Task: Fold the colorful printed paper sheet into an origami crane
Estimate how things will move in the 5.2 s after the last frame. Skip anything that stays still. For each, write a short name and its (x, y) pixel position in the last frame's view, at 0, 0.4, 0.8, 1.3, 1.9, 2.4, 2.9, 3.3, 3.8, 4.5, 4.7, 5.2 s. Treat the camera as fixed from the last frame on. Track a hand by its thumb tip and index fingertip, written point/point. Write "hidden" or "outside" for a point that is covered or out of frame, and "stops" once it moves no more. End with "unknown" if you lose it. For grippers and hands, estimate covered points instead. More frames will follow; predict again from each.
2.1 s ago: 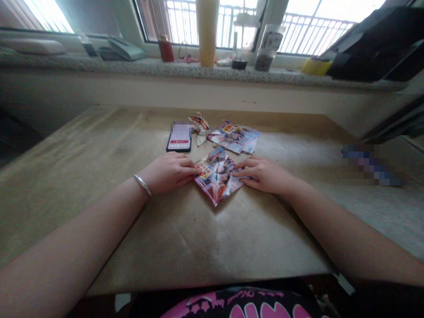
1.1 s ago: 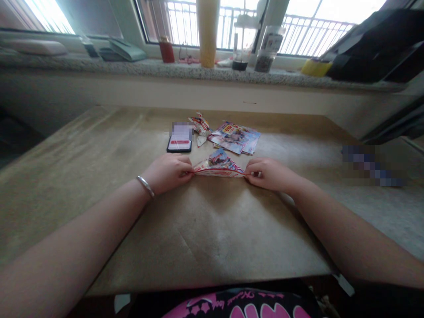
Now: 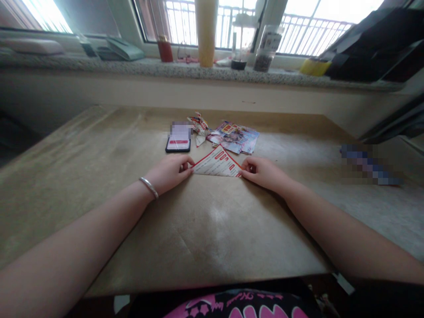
left hand: (194, 170)/(193, 168) (193, 173)/(193, 170) (192, 166)/(193, 168) (191, 161)/(195, 163) (191, 168)/(196, 166) (202, 187)/(214, 181) (206, 194)/(214, 182) (209, 188)/(214, 186) (205, 173)/(198, 178) (203, 168)/(197, 172) stops
right hand: (240, 173)/(244, 174) (239, 171)/(241, 173) (238, 175)/(239, 177) (235, 178)/(233, 180) (236, 175)/(235, 177) (230, 183)/(224, 181) (229, 180)/(226, 181) (227, 184)/(222, 185) (227, 180)/(221, 176) (226, 177)/(217, 171) (226, 178)/(218, 175) (226, 177)/(216, 175)

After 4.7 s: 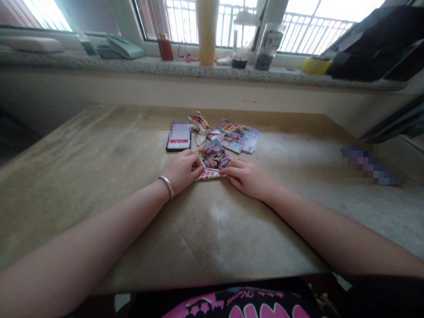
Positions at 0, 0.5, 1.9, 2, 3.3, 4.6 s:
left hand: (203, 166)/(199, 169) (202, 165)/(199, 168) (207, 177)/(207, 174) (207, 177)/(208, 174) (212, 178)/(212, 173) (213, 186)/(216, 172)

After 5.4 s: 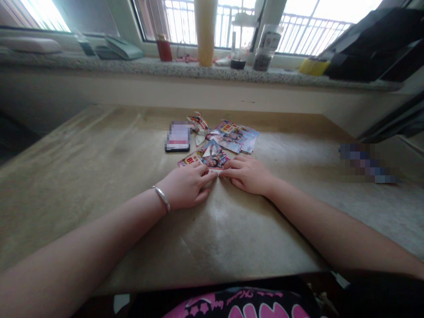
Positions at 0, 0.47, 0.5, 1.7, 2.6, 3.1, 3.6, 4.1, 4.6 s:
left hand: (210, 190)/(218, 175) (209, 190)/(218, 175) (209, 190)/(218, 176) (207, 189)/(218, 176) (208, 187)/(218, 176) (209, 188)/(220, 176) (209, 185)/(219, 177) (206, 182)/(215, 179) (200, 182)/(211, 182)
right hand: (229, 177)/(218, 175) (232, 176)/(223, 176) (233, 176)/(223, 176) (249, 170)/(238, 174) (253, 165)/(243, 169) (236, 176)/(223, 177) stops

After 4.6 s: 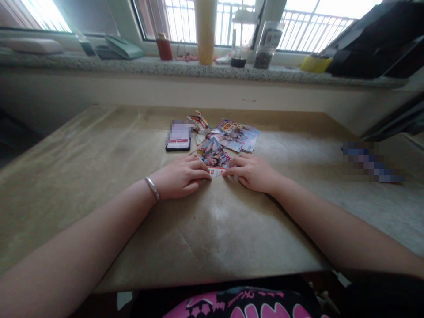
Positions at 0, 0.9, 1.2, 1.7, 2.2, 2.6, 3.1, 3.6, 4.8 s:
colorful printed paper sheet: (213, 157) (212, 159) (212, 159) (212, 159) (212, 159) (214, 161) (221, 169) (222, 172) (215, 175)
left hand: (201, 181)/(212, 181) (189, 180)/(202, 185) (187, 179)/(198, 187) (184, 179)/(194, 187) (187, 176)/(192, 186) (202, 179)/(208, 170) (204, 178)/(215, 180) (200, 174)/(211, 174) (205, 186)/(204, 188)
right hand: (236, 174)/(223, 175) (239, 172)/(228, 176) (245, 171)/(232, 176) (250, 169)/(237, 175) (254, 167)/(245, 174) (251, 163)/(242, 163) (241, 162)/(235, 152) (240, 166)/(233, 166) (229, 191)/(224, 192)

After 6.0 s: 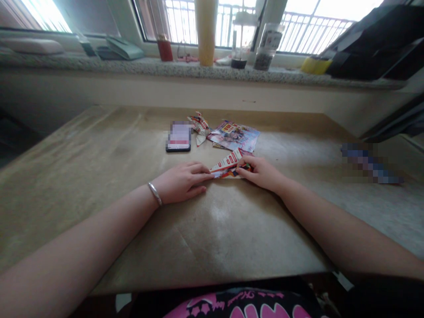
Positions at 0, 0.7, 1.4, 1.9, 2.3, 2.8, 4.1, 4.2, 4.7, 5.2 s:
left hand: (206, 188)/(216, 178) (206, 185)/(218, 178) (207, 187)/(218, 180) (205, 186)/(215, 182) (206, 185)/(214, 183) (206, 184)/(211, 183) (205, 184)/(212, 181) (205, 185)/(211, 182) (205, 183)/(213, 181) (199, 183)/(207, 184)
right hand: (237, 171)/(237, 173) (238, 169)/(238, 170) (222, 175)/(225, 175) stops

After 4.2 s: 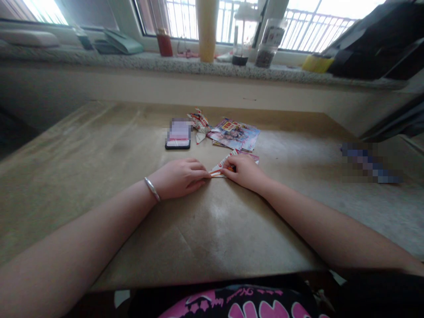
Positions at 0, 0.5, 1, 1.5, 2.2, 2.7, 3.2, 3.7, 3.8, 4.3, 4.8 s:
left hand: (205, 182)/(211, 179) (204, 181)/(213, 179) (198, 181)/(206, 181) (193, 181)/(201, 184) (205, 184)/(215, 181) (196, 180)/(200, 183) (200, 179)/(208, 179) (200, 180)/(208, 180) (201, 180)/(208, 181) (207, 187)/(216, 178) (206, 187)/(216, 180)

